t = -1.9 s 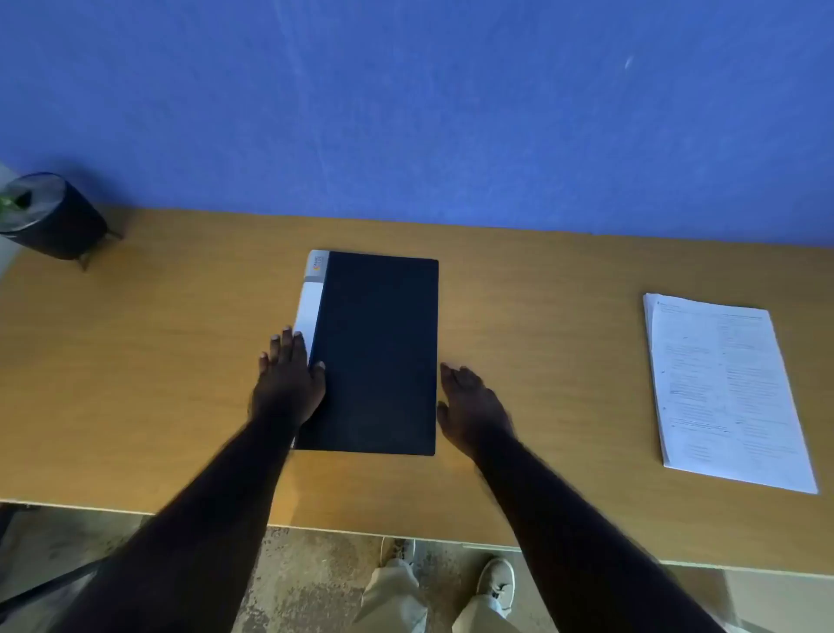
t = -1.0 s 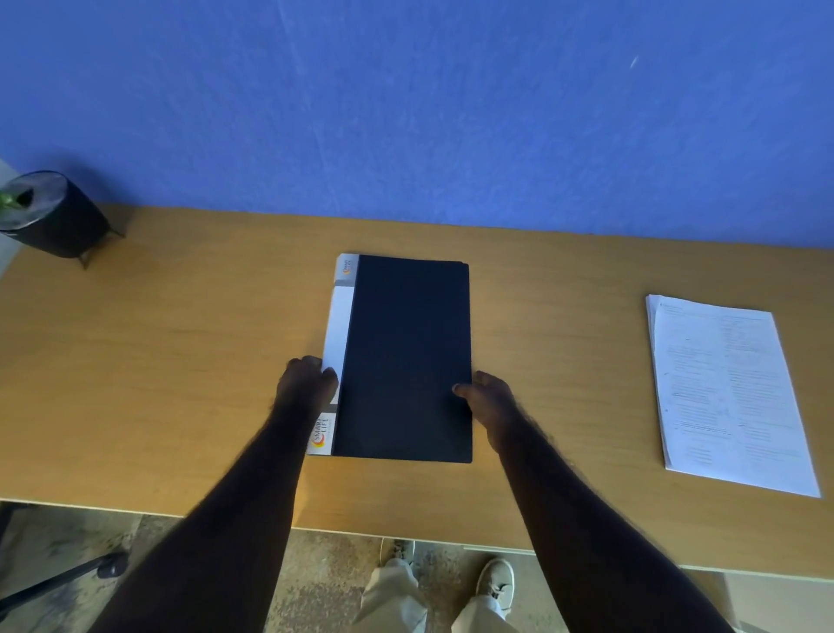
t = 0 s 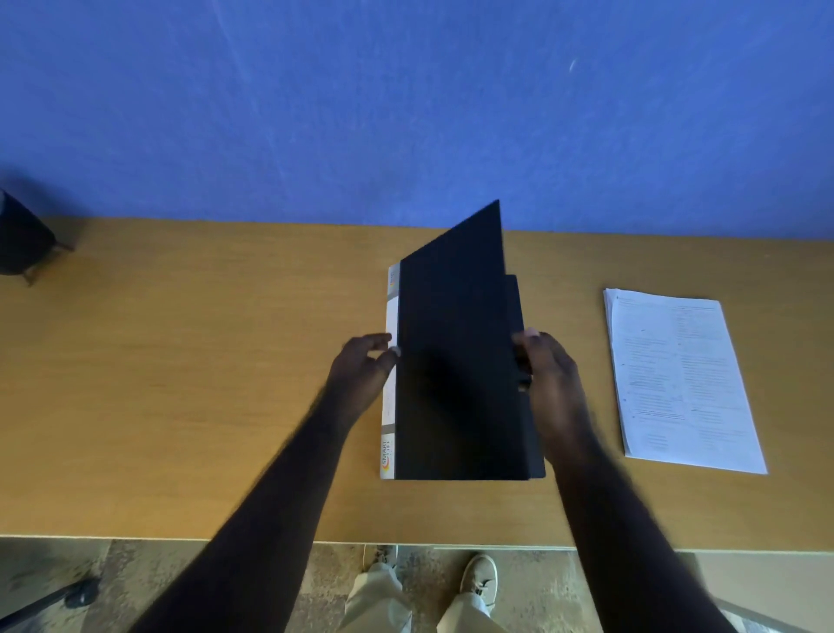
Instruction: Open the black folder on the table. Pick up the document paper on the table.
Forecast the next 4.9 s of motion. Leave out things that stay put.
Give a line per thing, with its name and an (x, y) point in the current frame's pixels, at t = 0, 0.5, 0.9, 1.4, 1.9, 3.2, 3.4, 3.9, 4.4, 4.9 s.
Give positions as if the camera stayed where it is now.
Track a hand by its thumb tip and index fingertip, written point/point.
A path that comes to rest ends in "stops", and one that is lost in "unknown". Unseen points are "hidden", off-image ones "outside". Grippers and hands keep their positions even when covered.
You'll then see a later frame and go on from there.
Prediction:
black folder: (459, 365) (398, 368) (376, 372) stops
left hand: (395, 347)/(391, 334) (279, 311)/(289, 290) (216, 362)/(211, 339) (251, 391)/(244, 371) (397, 381)/(388, 387) (403, 379)/(387, 394) (397, 358)/(394, 382) (390, 317)/(401, 327) (425, 337)/(415, 320) (570, 384)/(553, 345)
right hand: (530, 330)/(501, 340) (403, 384)/(397, 371) (472, 438)/(492, 390) (470, 439)/(492, 392) (469, 439)/(494, 393) (468, 438)/(493, 393) (468, 438)/(493, 393) (469, 439)/(493, 393) (479, 433)/(501, 389) (593, 412)/(620, 377)

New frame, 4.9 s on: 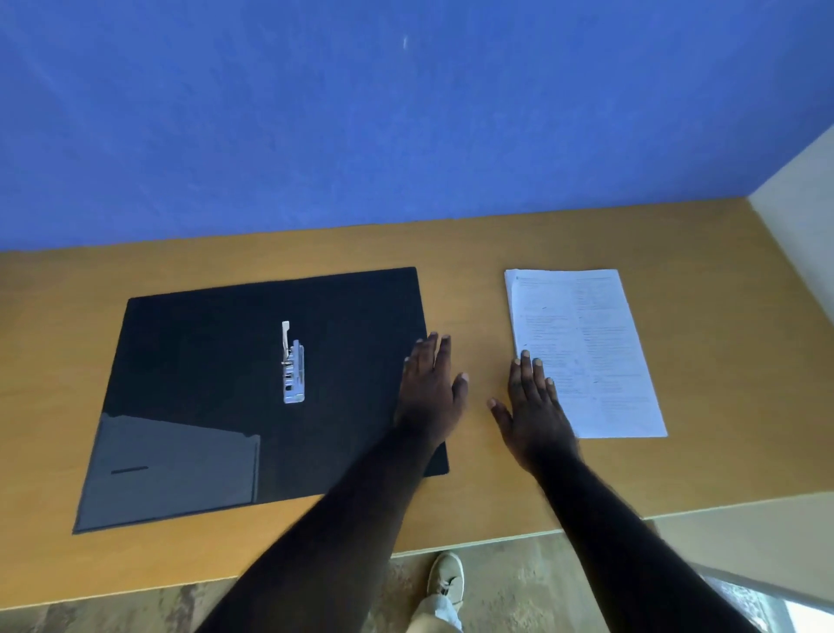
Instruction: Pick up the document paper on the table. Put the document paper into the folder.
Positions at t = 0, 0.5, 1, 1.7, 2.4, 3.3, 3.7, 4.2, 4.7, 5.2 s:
stack of printed papers: (580, 350) (580, 350) (580, 355) (582, 352) (656, 327) (602, 325) (483, 373) (398, 374) (371, 372) (373, 368)
left hand: (462, 373)/(444, 334) (539, 390)/(520, 362) (521, 396)/(517, 380) (519, 337)/(522, 329) (562, 316)/(571, 294) (525, 307)/(531, 306) (418, 355)/(431, 353) (276, 349)/(292, 344) (278, 346)/(288, 334) (282, 341)/(291, 338)
right hand: (491, 397)/(518, 358) (615, 402)/(652, 376) (638, 406)/(639, 397) (636, 412)/(628, 393) (686, 361)/(701, 321) (650, 331)/(643, 315) (534, 381)/(521, 368) (444, 384)/(438, 375) (415, 379)/(408, 370) (413, 373)/(408, 366)

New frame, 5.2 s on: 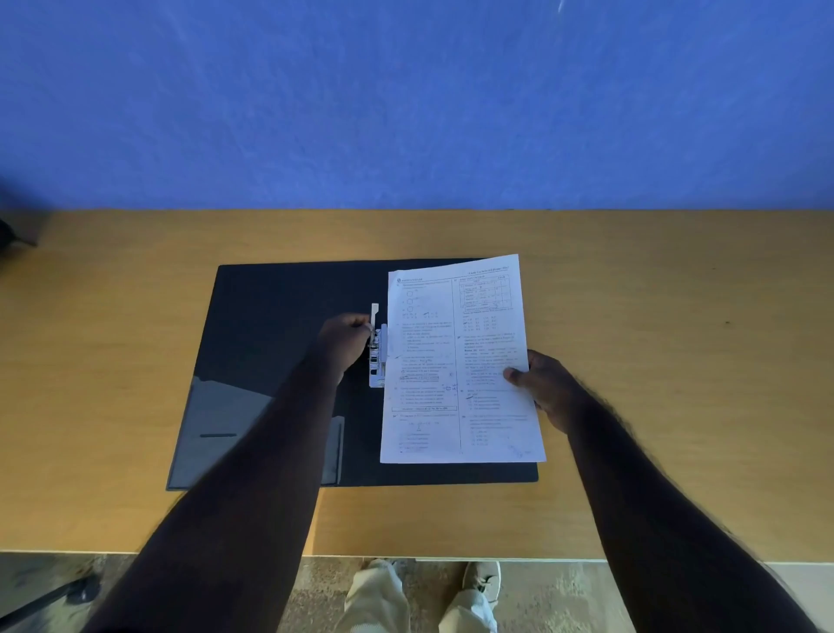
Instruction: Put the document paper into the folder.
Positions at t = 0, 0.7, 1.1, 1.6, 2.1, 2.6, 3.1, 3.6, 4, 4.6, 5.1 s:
right hand: (505, 372)/(497, 364) (501, 373)/(493, 363) (501, 372)/(494, 361) (506, 374)/(499, 363) (508, 370)/(502, 360) (497, 367)/(494, 358) (489, 362)/(507, 343) (499, 361)/(506, 340) (529, 406)/(524, 384) (504, 374)/(503, 355) (501, 367)/(502, 353)

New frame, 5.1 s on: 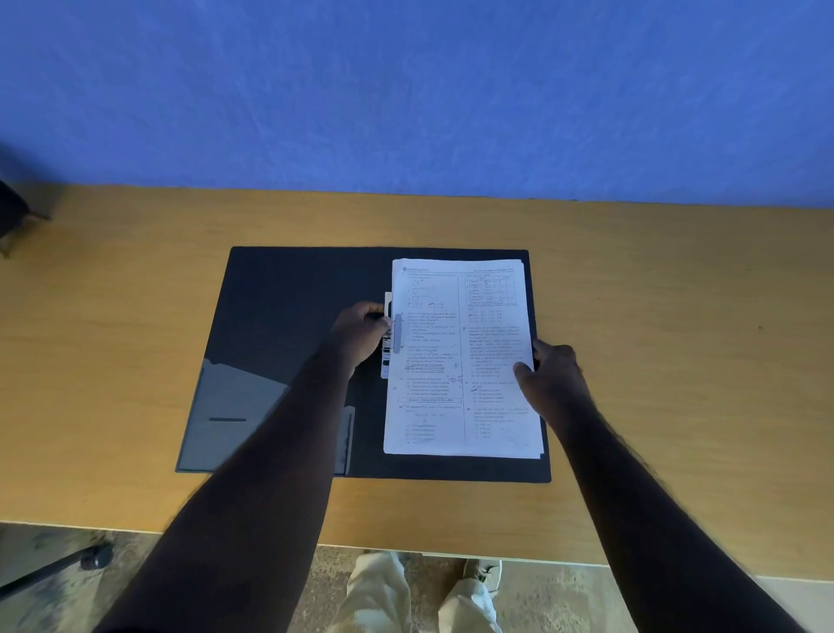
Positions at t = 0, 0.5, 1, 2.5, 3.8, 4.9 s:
left hand: (387, 319)/(388, 311) (388, 317)/(389, 312) (388, 317)/(389, 310) (400, 444)/(388, 399) (378, 312)/(388, 322) (391, 361)/(373, 374)
right hand: (518, 363)/(519, 349) (521, 374)/(511, 364) (553, 440)/(544, 433) (514, 297)/(527, 277) (446, 412)/(448, 370) (447, 417)/(450, 373)

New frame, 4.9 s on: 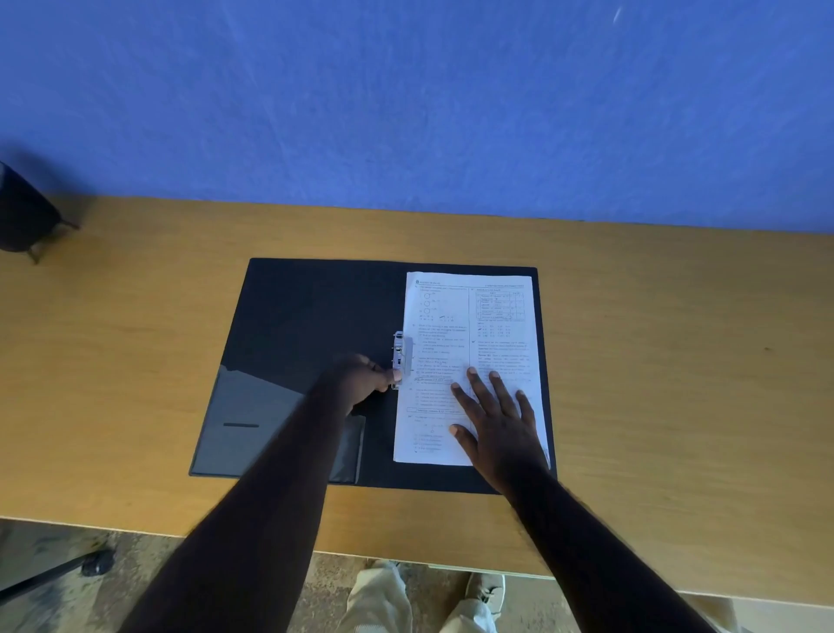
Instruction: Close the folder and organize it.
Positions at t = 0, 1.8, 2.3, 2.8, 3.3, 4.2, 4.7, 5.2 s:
black folder: (380, 371) hidden (463, 366) (475, 375) (476, 378) (387, 366) (301, 344) (282, 341)
right hand: (455, 430)/(459, 386) (453, 430)/(459, 385) (470, 421)/(461, 375) (617, 452)/(597, 426) (534, 419)/(547, 402) (458, 400)/(447, 400) (363, 378)/(366, 366) (338, 379)/(352, 359)

